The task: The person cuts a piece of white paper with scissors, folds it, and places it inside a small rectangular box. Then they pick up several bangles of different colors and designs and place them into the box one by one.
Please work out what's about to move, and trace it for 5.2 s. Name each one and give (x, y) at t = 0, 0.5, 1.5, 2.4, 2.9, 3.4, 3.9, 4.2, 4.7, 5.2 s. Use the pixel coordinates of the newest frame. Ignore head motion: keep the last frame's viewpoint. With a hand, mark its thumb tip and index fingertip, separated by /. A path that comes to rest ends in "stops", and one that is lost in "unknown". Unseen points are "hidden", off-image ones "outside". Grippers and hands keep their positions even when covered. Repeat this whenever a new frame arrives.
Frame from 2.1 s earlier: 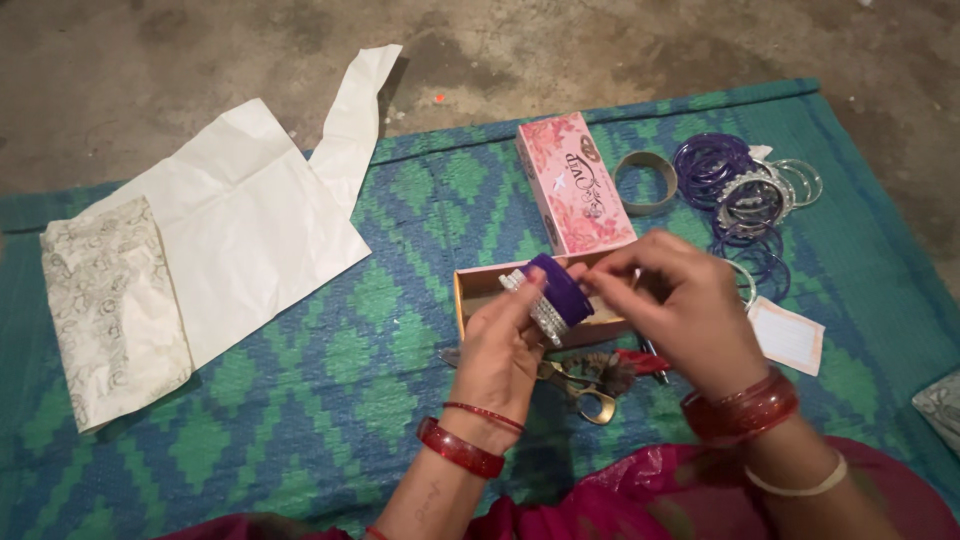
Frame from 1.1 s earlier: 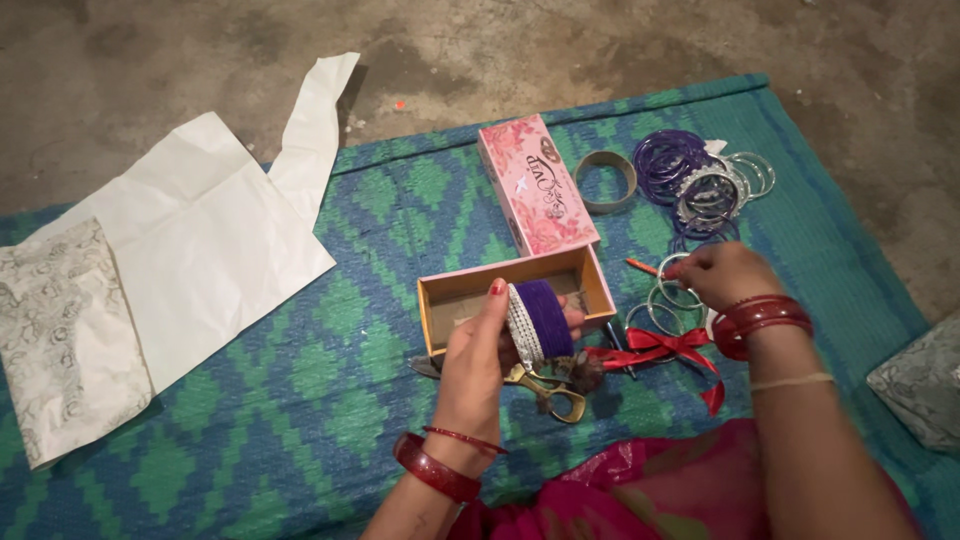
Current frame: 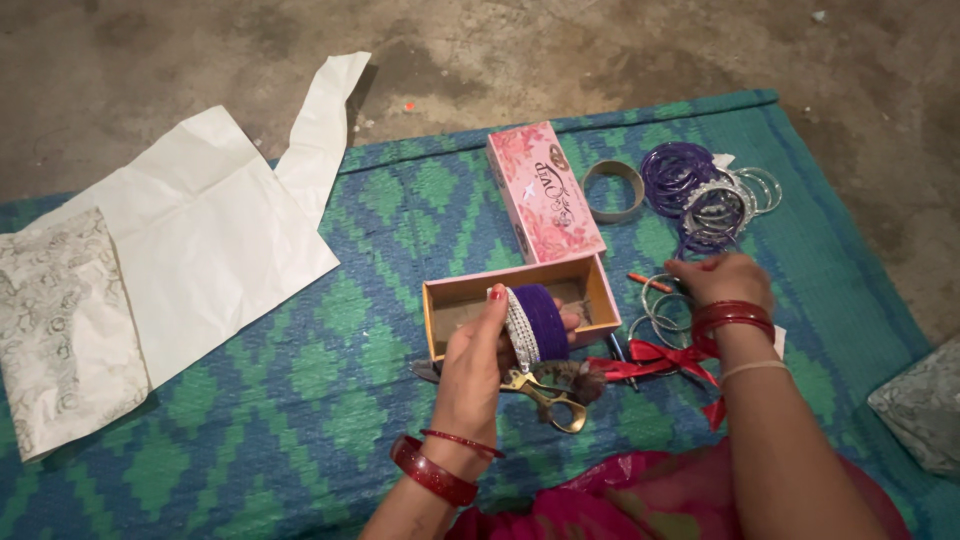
stack of purple and silver bangles: (534, 324) (534, 324) (526, 315) (516, 310) (520, 310) stops
thin purple bangles: (696, 258) (694, 264) (465, 331) (506, 306) hidden hidden hidden hidden hidden hidden
left hand: (493, 289)/(550, 303) (495, 287)/(552, 298) (477, 285)/(519, 288) (545, 323)/(544, 299) (551, 335)/(549, 311) (562, 341)/(560, 321) (554, 336)/(553, 313) stops
right hand: (668, 268)/(701, 278) (664, 277)/(686, 285) (575, 304)/(577, 299) (569, 315)/(554, 272) (570, 320)/(548, 286) (582, 333)/(549, 278) (575, 325)/(549, 268) (572, 328)/(546, 261) (569, 331)/(549, 276) (557, 351)/(525, 276)

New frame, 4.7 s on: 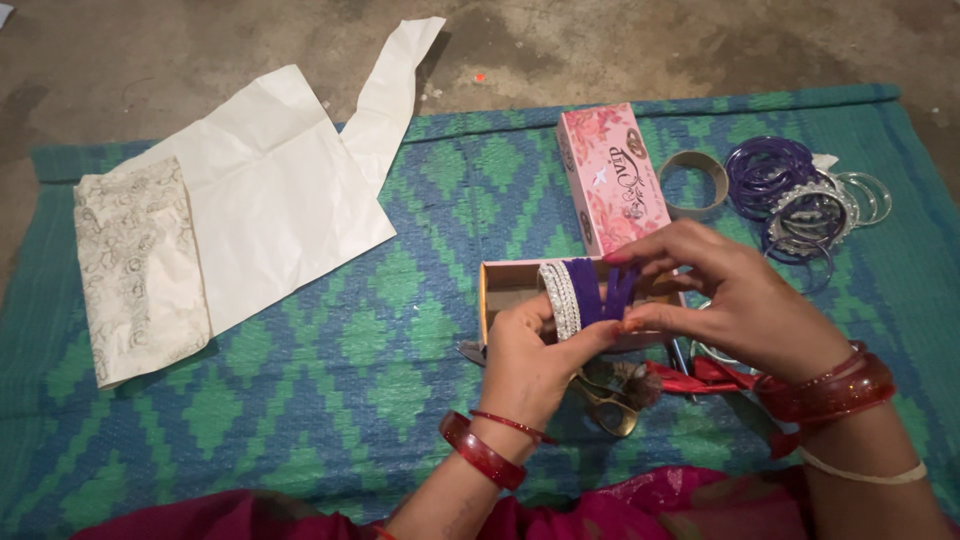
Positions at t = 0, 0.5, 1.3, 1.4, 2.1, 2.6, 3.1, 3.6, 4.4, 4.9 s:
stack of purple and silver bangles: (585, 294) (586, 294) (592, 294) (592, 295) (553, 284) (555, 285) (570, 297) (570, 294) (570, 289) (564, 297)
thin purple bangles: (798, 267) (798, 267) (798, 267) (798, 267) (798, 267) (778, 247) (669, 218) (578, 281) (578, 278) (570, 288)
left hand: (615, 329)/(614, 308) (615, 325)/(618, 306) (617, 327)/(618, 308) (617, 325)/(618, 309) (584, 307)/(580, 284) (577, 295)/(579, 275) (526, 268)/(569, 266) (506, 265)/(553, 267) (526, 273)/(551, 270) (590, 307)/(597, 300)
right hand: (631, 323)/(614, 263) (616, 342)/(589, 261) (614, 349)/(586, 260) (613, 349)/(589, 261) (815, 255)/(824, 250) (742, 266)/(763, 259) (701, 235)/(700, 233) (627, 297)/(627, 289) (613, 298)/(612, 282) (617, 318)/(610, 311)

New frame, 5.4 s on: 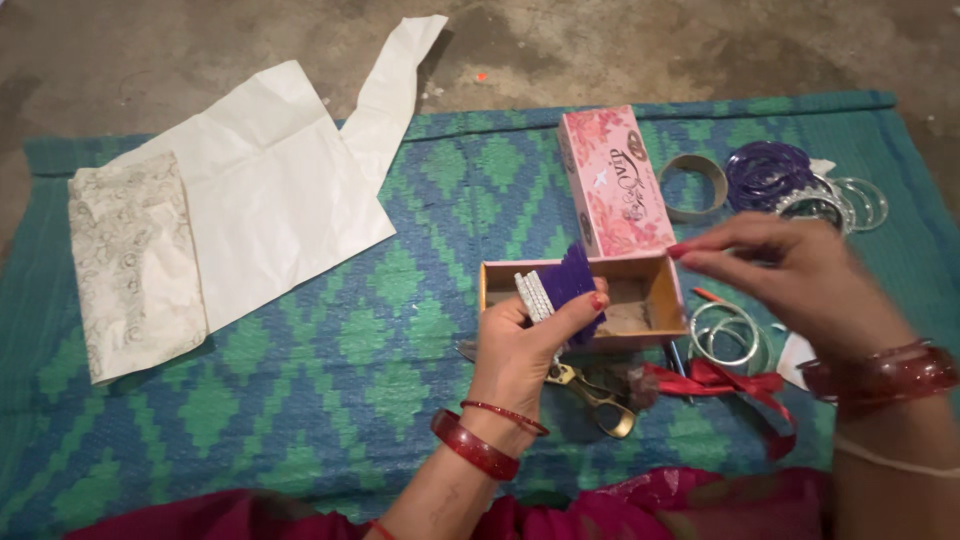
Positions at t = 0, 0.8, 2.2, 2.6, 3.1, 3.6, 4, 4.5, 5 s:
stack of purple and silver bangles: (561, 294) (586, 347) (541, 381) (522, 342) (514, 343) (559, 276) (607, 282) (613, 304) (526, 329)
thin silver rhinestone bangles: (725, 333) (697, 340) (577, 378) (556, 334) (547, 340) (598, 271) (648, 273) (658, 299) (563, 328)
studded silver bangle: (811, 219) (811, 219) (811, 219) (811, 219) (811, 219) (811, 219) (811, 219) (783, 236) (685, 263)
left hand: (595, 301)/(597, 285) (561, 301)/(600, 301) (533, 367)/(556, 369) (547, 362)/(558, 353) (540, 357)/(539, 350) (589, 283)/(587, 273) (633, 283)/(629, 274) (653, 300)/(648, 295) (547, 325)/(544, 330)
right hand: (697, 263)/(686, 253) (682, 357)/(706, 363) (605, 410)/(600, 393) (569, 384)/(566, 363) (719, 284)/(713, 267) (728, 284)/(724, 261) (773, 265)/(779, 244) (756, 265)/(765, 255) (678, 261)/(671, 255)

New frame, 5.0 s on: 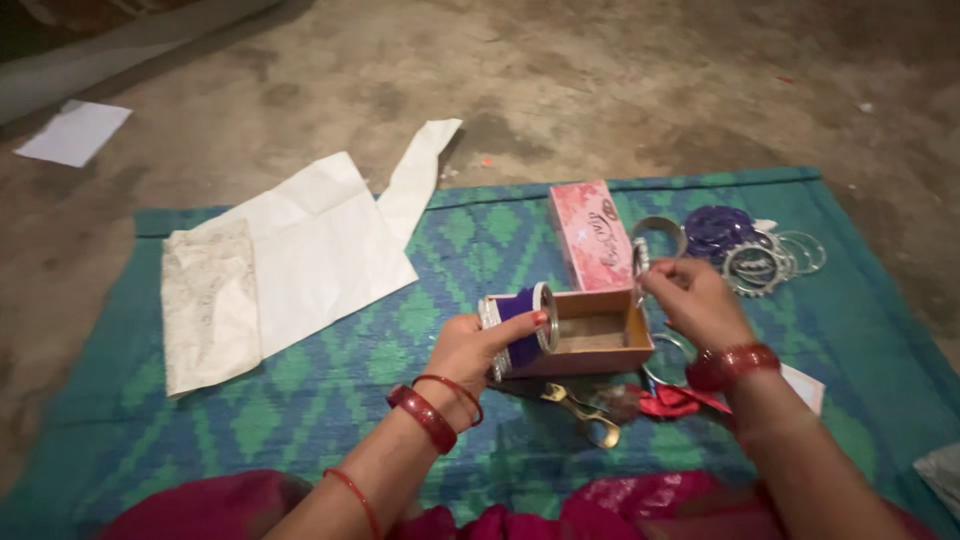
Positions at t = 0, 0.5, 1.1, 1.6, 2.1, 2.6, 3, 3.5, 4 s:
stack of purple and silver bangles: (519, 324) (495, 309) (487, 292) (486, 290) (485, 286) (469, 286) (467, 285) (478, 287) (480, 287)
thin silver rhinestone bangles: (546, 316) (517, 299) (507, 279) (505, 278) (505, 274) (487, 272) (486, 271) (500, 276) (500, 277)
studded silver bangle: (641, 272) (505, 274) (478, 226) (466, 228) (469, 230) (490, 227) (493, 237) (499, 239) (473, 214)
left hand: (535, 317)/(534, 327) (506, 300)/(512, 302) (498, 280)/(510, 280) (506, 281)/(513, 286) (504, 283)/(515, 286) (488, 276)/(499, 277) (480, 272)/(493, 275) (496, 283)/(507, 285) (509, 288)/(508, 286)
right hand: (640, 277)/(637, 275) (553, 313)/(551, 312) (545, 275)/(534, 278) (540, 284)/(533, 295) (536, 310)/(531, 298) (578, 270)/(555, 275) (581, 268)/(553, 277) (561, 283)/(542, 279) (536, 309)/(523, 277)

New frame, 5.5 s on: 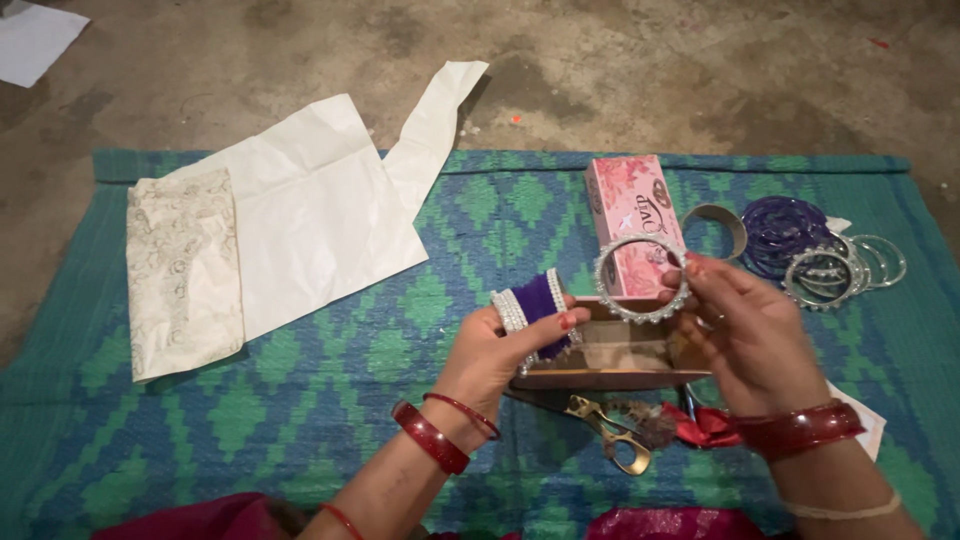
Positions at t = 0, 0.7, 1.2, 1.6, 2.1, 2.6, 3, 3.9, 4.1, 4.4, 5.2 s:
stack of purple and silver bangles: (533, 315) (560, 318) (572, 322) (578, 334) (568, 333) (570, 339) (584, 352) (558, 347) (560, 349) (560, 347) (579, 348)
thin silver rhinestone bangles: (559, 303) (583, 306) (597, 316) (602, 327) (593, 330) (592, 338) (605, 350) (575, 347) (577, 349) (579, 350) (599, 342)
studded silver bangle: (642, 279) (597, 306) (608, 316) (613, 326) (605, 328) (608, 335) (620, 347) (598, 336) (601, 336) (604, 334) (611, 338)
left hand: (566, 319)/(568, 309) (504, 289)/(548, 303) (518, 287)/(571, 303) (541, 287)/(581, 309) (569, 316)/(581, 336) (559, 312)/(576, 332) (573, 325)/(589, 343) (558, 307)/(566, 344) (561, 312)/(557, 353) (573, 316)/(552, 343) (567, 317)/(555, 353)
right hand: (696, 273)/(680, 261) (624, 320)/(609, 300) (632, 313)/(608, 302) (649, 311)/(618, 309) (631, 321)/(607, 317) (620, 343)/(608, 318) (633, 357)/(625, 327) (605, 338)/(581, 326) (605, 335)/(579, 324) (611, 333)/(591, 320) (607, 336)/(598, 321)

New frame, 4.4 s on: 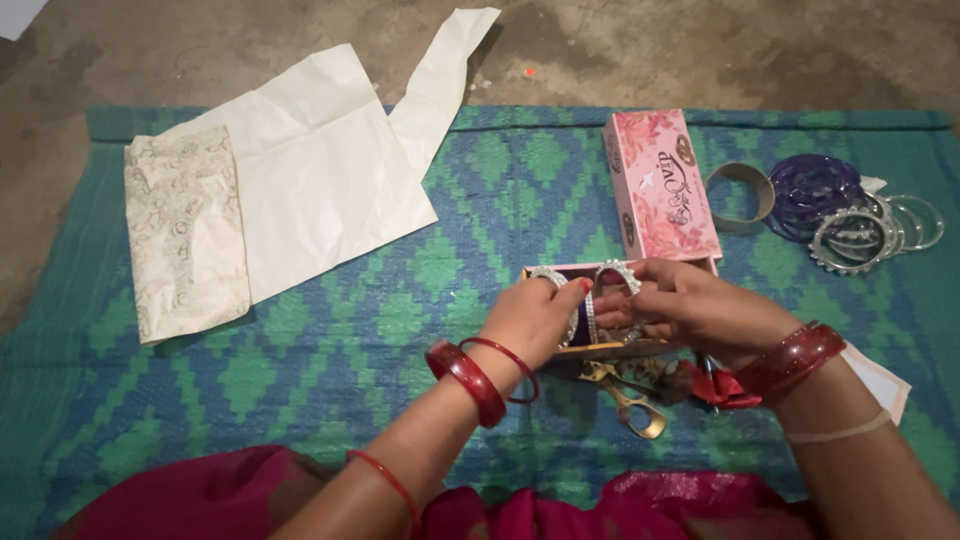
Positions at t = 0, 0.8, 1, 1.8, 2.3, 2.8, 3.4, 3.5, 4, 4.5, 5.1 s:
stack of purple and silver bangles: (570, 312) (589, 314) (592, 314) (592, 314) (590, 317) (590, 316) (587, 314) (586, 314) (585, 315) (585, 316) (566, 316)
thin silver rhinestone bangles: (590, 315) (610, 308) (610, 302) (612, 307) (612, 310) (615, 309) (613, 308) (613, 308) (617, 311) (622, 312) (588, 317)
studded silver bangle: (617, 299) (622, 303) (618, 299) (621, 303) (620, 306) (622, 305) (622, 304) (622, 304) (625, 307) (630, 309) (597, 315)
left hand: (584, 280)/(562, 308) (579, 282)/(565, 318) (594, 294)/(576, 314) (575, 299)/(553, 316) (570, 304)/(544, 317) (568, 305)/(544, 332) (561, 321)/(527, 318) (560, 326)/(529, 313) (542, 340)/(532, 287) (546, 310)/(517, 295) (552, 325)/(516, 303)
right hand: (624, 297)/(603, 285) (619, 302)/(609, 286) (618, 296)/(612, 307) (616, 297)/(605, 304) (614, 299)/(607, 309) (618, 298)/(612, 307) (626, 307)/(610, 302) (623, 310)/(606, 299) (617, 297)/(613, 302) (602, 291)/(594, 310) (583, 298)/(565, 303)

